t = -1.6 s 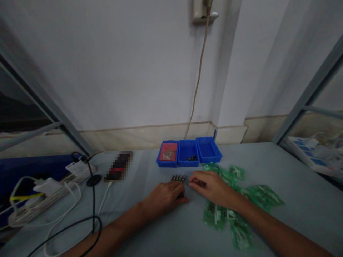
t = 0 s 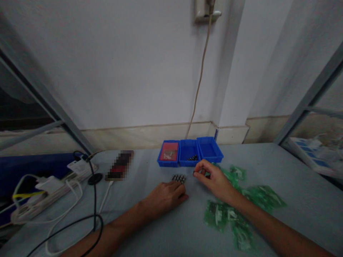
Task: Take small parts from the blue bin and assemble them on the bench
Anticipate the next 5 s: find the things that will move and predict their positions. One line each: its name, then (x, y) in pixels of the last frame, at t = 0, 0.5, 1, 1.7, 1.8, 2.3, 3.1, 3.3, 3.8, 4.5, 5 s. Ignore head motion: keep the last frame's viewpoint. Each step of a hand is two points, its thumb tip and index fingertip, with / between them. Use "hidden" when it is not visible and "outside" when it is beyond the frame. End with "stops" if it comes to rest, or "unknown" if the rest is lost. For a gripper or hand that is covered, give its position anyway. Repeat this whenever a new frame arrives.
small dark metal part: (195, 172) (199, 167) (205, 161) (198, 166) (199, 166) (203, 166) (196, 169) (196, 169) (201, 167) (196, 167) (199, 164)
left hand: (188, 196)/(183, 195) (186, 196)/(188, 194) (184, 195)/(190, 194) (185, 197)/(189, 194) (184, 196)/(188, 193) (182, 195)/(187, 192) (182, 196)/(185, 195) (182, 197)/(186, 196) (181, 200)/(187, 197) (183, 197)/(182, 198) (182, 196)/(183, 196)
right hand: (195, 173)/(196, 173) (199, 163)/(199, 169) (204, 157)/(206, 168) (199, 164)/(200, 170) (199, 164)/(200, 171) (201, 161)/(206, 175) (194, 172)/(199, 171) (194, 170)/(198, 170) (200, 164)/(198, 166) (197, 168)/(195, 166) (200, 163)/(198, 162)

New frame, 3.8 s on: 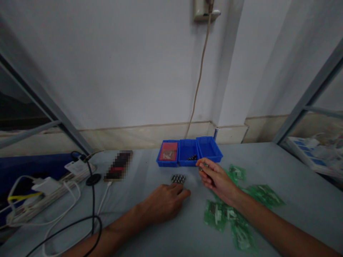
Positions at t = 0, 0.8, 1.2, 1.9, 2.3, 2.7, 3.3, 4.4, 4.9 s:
small dark metal part: (200, 167) (196, 167) (199, 164) (196, 169) (199, 167) (200, 166) (203, 164) (197, 166) (206, 162)
right hand: (199, 164)/(198, 166) (196, 168)/(195, 166) (200, 163)/(197, 162) (196, 169)/(196, 169) (199, 165)/(198, 170) (201, 162)/(202, 172) (203, 160)/(208, 174) (197, 168)/(198, 167) (206, 157)/(207, 168)

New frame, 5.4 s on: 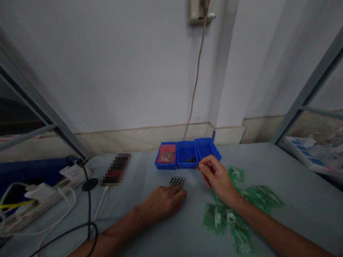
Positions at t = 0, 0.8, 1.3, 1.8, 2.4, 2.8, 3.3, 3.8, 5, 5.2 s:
small dark metal part: (199, 166) (196, 166) (202, 165) (197, 169) (200, 164) (202, 164) (195, 172) (200, 163) (194, 173) (194, 174)
left hand: (179, 198)/(182, 199) (180, 199)/(182, 199) (181, 199)/(182, 198) (180, 199)/(182, 199) (180, 199)/(182, 199) (181, 199)/(182, 199) (181, 200)/(181, 199) (186, 202)/(186, 199) stops
right hand: (199, 164)/(200, 167) (197, 167)/(196, 165) (201, 163)/(199, 164) (198, 170)/(196, 166) (200, 163)/(197, 163) (201, 163)/(199, 162) (195, 174)/(194, 170) (201, 162)/(199, 163) (195, 175)/(194, 178) (195, 177)/(194, 179)

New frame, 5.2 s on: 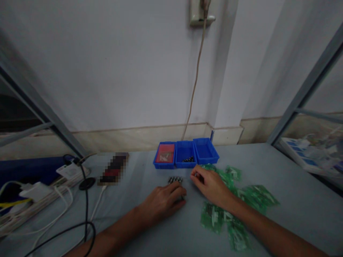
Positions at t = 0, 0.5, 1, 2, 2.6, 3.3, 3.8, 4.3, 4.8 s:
small dark metal part: (192, 173) (185, 193) (187, 190) (199, 169) (199, 171) (198, 168) (194, 168) (197, 165) (200, 165)
left hand: (184, 201)/(185, 196) (182, 196)/(174, 199) (180, 190)/(173, 191) (183, 189)/(182, 180) (182, 189)/(181, 184) (182, 188)/(179, 186) stops
right hand: (193, 177)/(192, 179) (189, 198)/(186, 196) (190, 195)/(189, 195) (199, 170)/(199, 170) (197, 168)/(199, 173) (197, 163)/(202, 172) (196, 169)/(198, 168) (197, 164)/(199, 165) (200, 161)/(201, 172)

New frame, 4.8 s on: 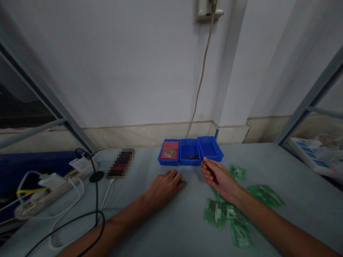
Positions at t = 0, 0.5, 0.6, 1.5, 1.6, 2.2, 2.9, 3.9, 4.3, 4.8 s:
left hand: (184, 185)/(180, 181) (184, 184)/(180, 181) (184, 184)/(180, 181) (185, 187)/(181, 182) (185, 187)/(181, 182) (184, 185)/(182, 182) (181, 187)/(176, 185) (175, 188)/(177, 184) (175, 187)/(175, 185) (175, 189)/(175, 186)
right hand: (204, 158)/(205, 169) (205, 157)/(207, 168) (205, 157)/(205, 166) (199, 165)/(201, 164) stops

